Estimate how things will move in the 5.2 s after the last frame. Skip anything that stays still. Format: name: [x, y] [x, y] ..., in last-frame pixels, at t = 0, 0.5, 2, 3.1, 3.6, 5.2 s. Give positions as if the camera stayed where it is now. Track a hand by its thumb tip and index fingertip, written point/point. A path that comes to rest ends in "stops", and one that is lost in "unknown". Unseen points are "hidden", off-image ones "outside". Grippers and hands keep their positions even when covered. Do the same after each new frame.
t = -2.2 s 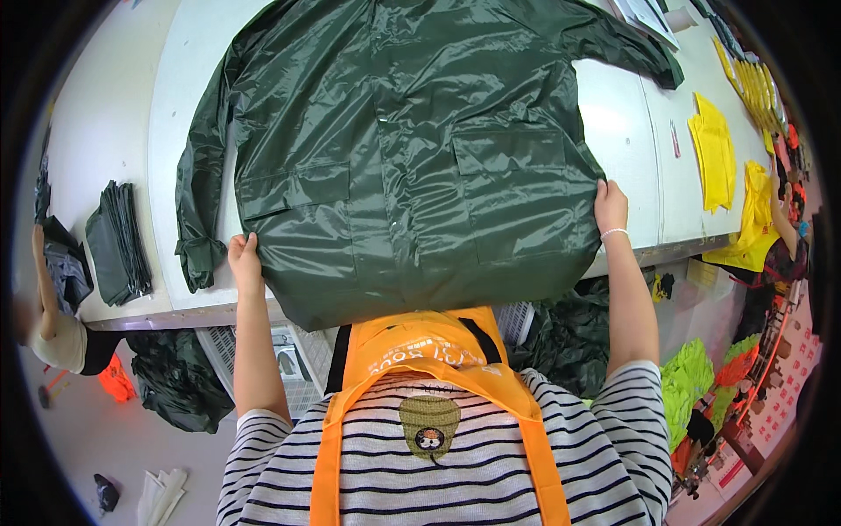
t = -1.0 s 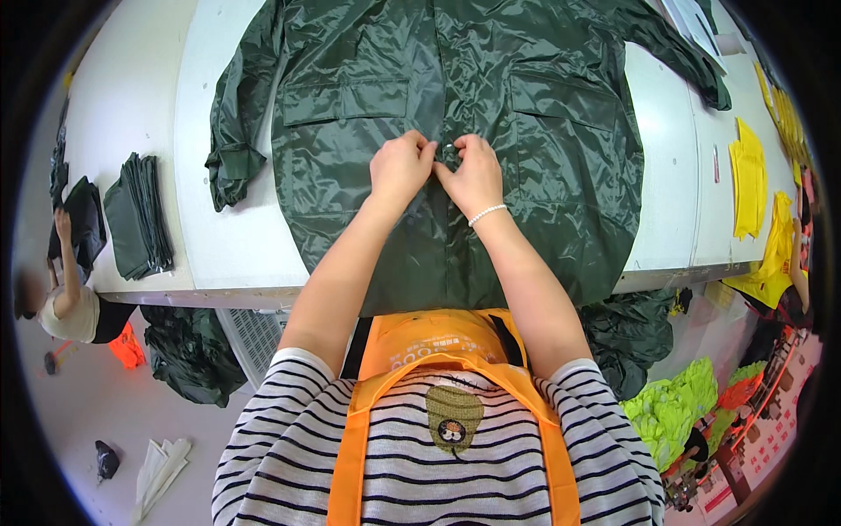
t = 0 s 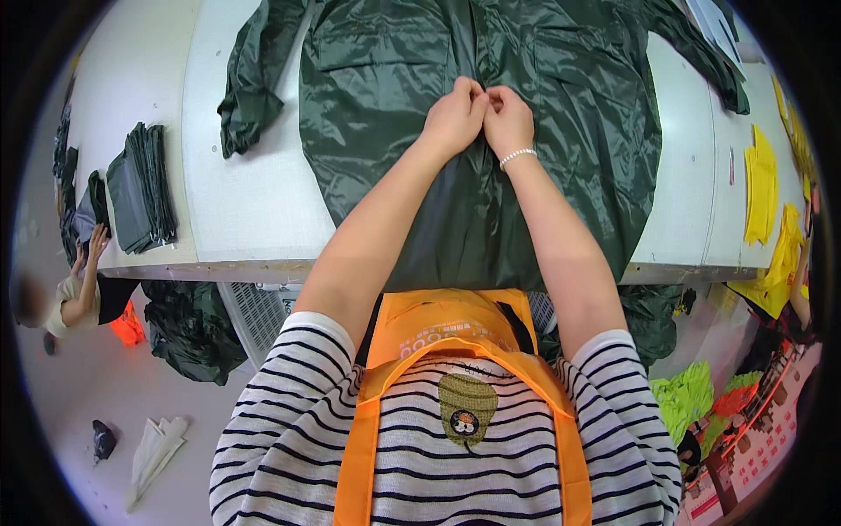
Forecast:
dark green rain jacket: [473, 53] [483, 81] [486, 108] [497, 77] [479, 64] [443, 80]
small thread snips: [732, 167] [732, 167] [713, 143] [375, 153] [347, 140] [239, 199]
left hand: [485, 97]/[473, 95] [481, 217]/[462, 228] [501, 243]/[487, 201] [391, 102]/[366, 102] [353, 113]/[339, 113] [255, 207]/[242, 183]
right hand: [481, 100]/[485, 95] [488, 236]/[492, 231] [707, 148]/[711, 143] [404, 167]/[397, 139] [357, 155]/[364, 139] [267, 199]/[259, 163]

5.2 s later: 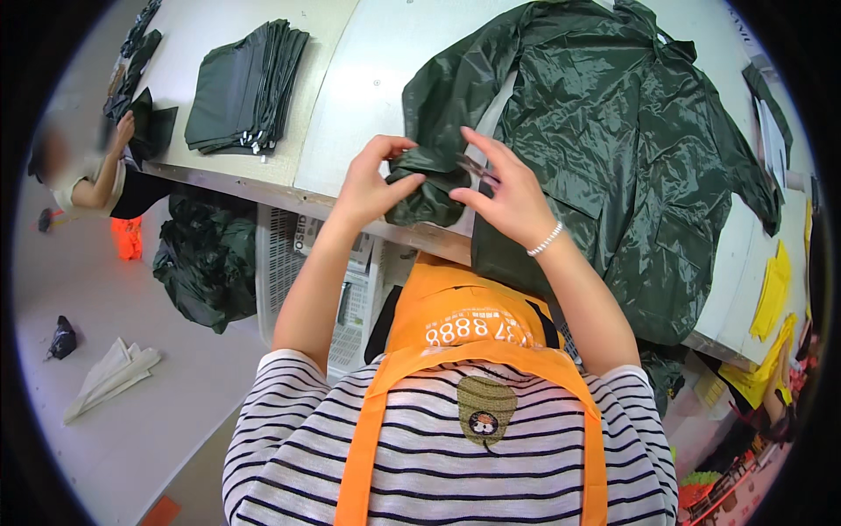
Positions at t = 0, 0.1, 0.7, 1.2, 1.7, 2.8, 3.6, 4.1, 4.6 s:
small thread snips: [480, 172] [467, 176] [547, 171] [503, 224] [507, 222] [540, 198] [538, 200] [555, 197] [566, 157]
left hand: [417, 178]/[410, 147] [427, 184]/[423, 145] [475, 220]/[462, 167] [464, 195]/[449, 181] [463, 199]/[467, 185] [478, 156]/[489, 160] [500, 162]/[511, 169] [508, 173]/[514, 175] [509, 174]/[511, 165]
right hand: [461, 180]/[467, 142] [454, 181]/[454, 155] [526, 175]/[520, 175] [503, 217]/[501, 189] [501, 209]/[499, 193] [530, 200]/[545, 189] [512, 193]/[527, 184] [521, 186]/[525, 188] [530, 157]/[526, 162]

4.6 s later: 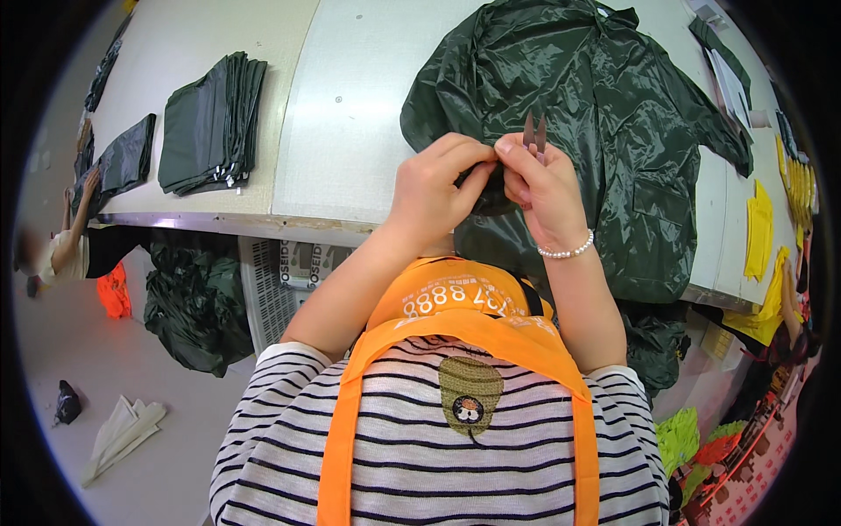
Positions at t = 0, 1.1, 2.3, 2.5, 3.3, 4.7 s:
small thread snips: [535, 137] [516, 181] [504, 173] [512, 160] [534, 136] [488, 163]
left hand: [485, 163]/[485, 154] [480, 150]/[476, 151] [413, 199]/[410, 167] [444, 174]/[451, 165] [452, 158]/[444, 173] [457, 144]/[460, 142]
right hand: [502, 143]/[499, 149] [505, 185]/[518, 179] [475, 181]/[483, 167] [486, 168]/[490, 146] [502, 146]/[499, 143] [485, 172]/[498, 163]

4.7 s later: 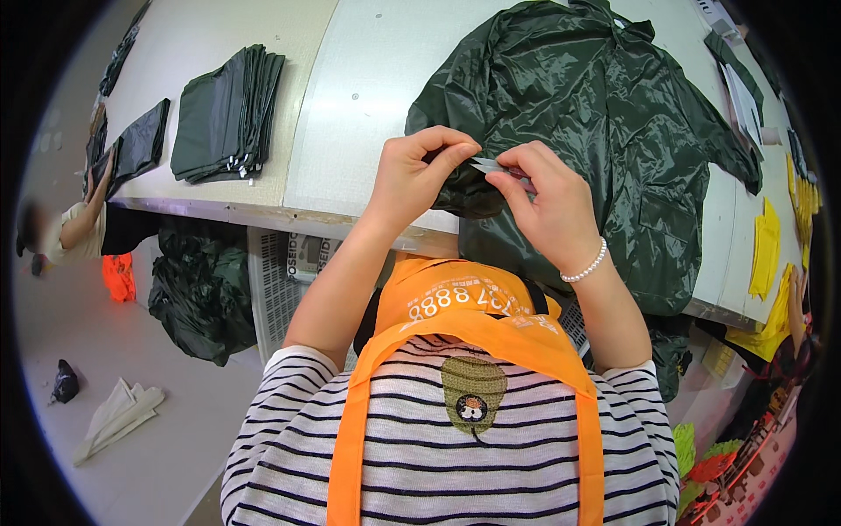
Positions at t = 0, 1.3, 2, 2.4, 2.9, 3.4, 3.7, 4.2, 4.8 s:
dark green rain jacket: [605, 134] [588, 140] [603, 151] [603, 143] [604, 131] stops
small thread snips: [497, 170] [498, 163] [495, 190] [507, 183] [525, 166] [525, 172] [519, 172] [525, 168] [510, 172]
left hand: [467, 150]/[471, 147] [383, 245]/[375, 200] [465, 161]/[469, 174] [465, 159]/[469, 174] [483, 164]/[487, 163] [471, 147]/[472, 148] [481, 154]/[480, 152] [476, 154]/[472, 155] [470, 159]/[467, 161]
right hand: [493, 178]/[506, 169] [469, 173]/[473, 170] [502, 185]/[494, 174] [493, 188]/[502, 172] [510, 167]/[510, 156] [517, 175]/[527, 167] [509, 175]/[518, 173] [510, 170]/[518, 165] [487, 185]/[495, 168]

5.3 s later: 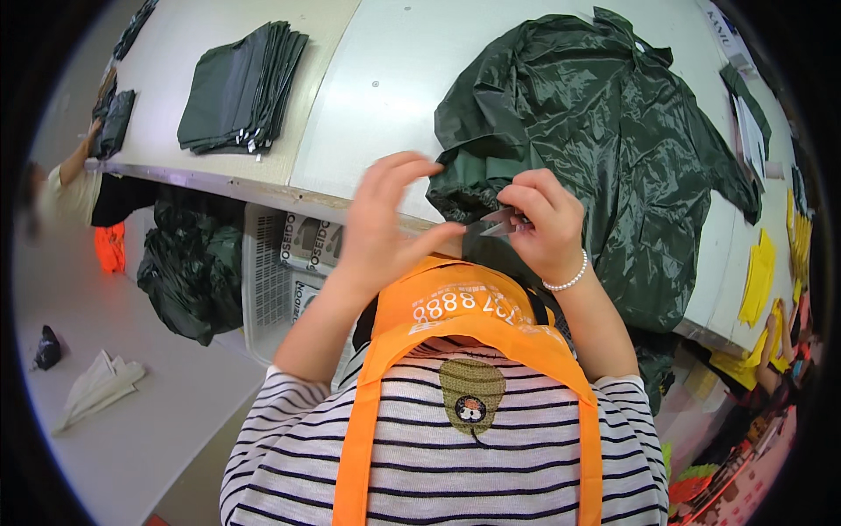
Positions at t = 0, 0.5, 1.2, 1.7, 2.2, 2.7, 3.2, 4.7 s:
small thread snips: [502, 221] [508, 206] [542, 169] [505, 187] [521, 169] [511, 215] [513, 195] hidden
left hand: [443, 211]/[428, 184] [459, 203]/[450, 200] [468, 228]/[446, 140] [458, 202]/[458, 181] [465, 187]/[477, 193] [458, 185]/[453, 179] [466, 189]/[457, 187] [504, 209]/[500, 197]
right hand: [513, 209]/[507, 197] [500, 221]/[514, 199] [512, 175]/[511, 173] [489, 191]/[490, 172] [501, 171]/[500, 189] [505, 211]/[510, 192] [502, 205]/[511, 190] [550, 140]/[555, 135]

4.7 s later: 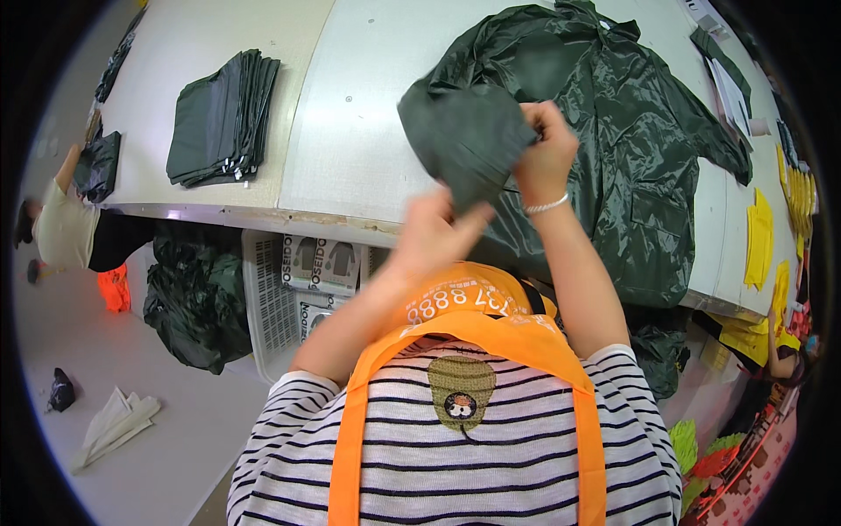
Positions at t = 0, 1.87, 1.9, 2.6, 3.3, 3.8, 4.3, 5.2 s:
dark green rain jacket: [598, 135] [590, 159] [590, 159] [571, 147] [568, 148] [558, 153] [559, 154] [550, 134]
small thread snips: hidden hidden hidden hidden [669, 197] [632, 202] [628, 200] [745, 189]
left hand: [481, 204]/[477, 192] [383, 265]/[405, 191] [403, 275]/[432, 188] [570, 268]/[573, 225] [626, 192]/[617, 188] [617, 184]/[608, 189] [619, 184]/[608, 190] [630, 249]/[630, 213]
right hand: [518, 129]/[521, 122] [595, 264]/[590, 254] [615, 267]/[611, 256] [670, 209]/[670, 209] [661, 195]/[662, 194] [633, 210]/[636, 201] [630, 210]/[635, 203] [742, 184]/[747, 187]

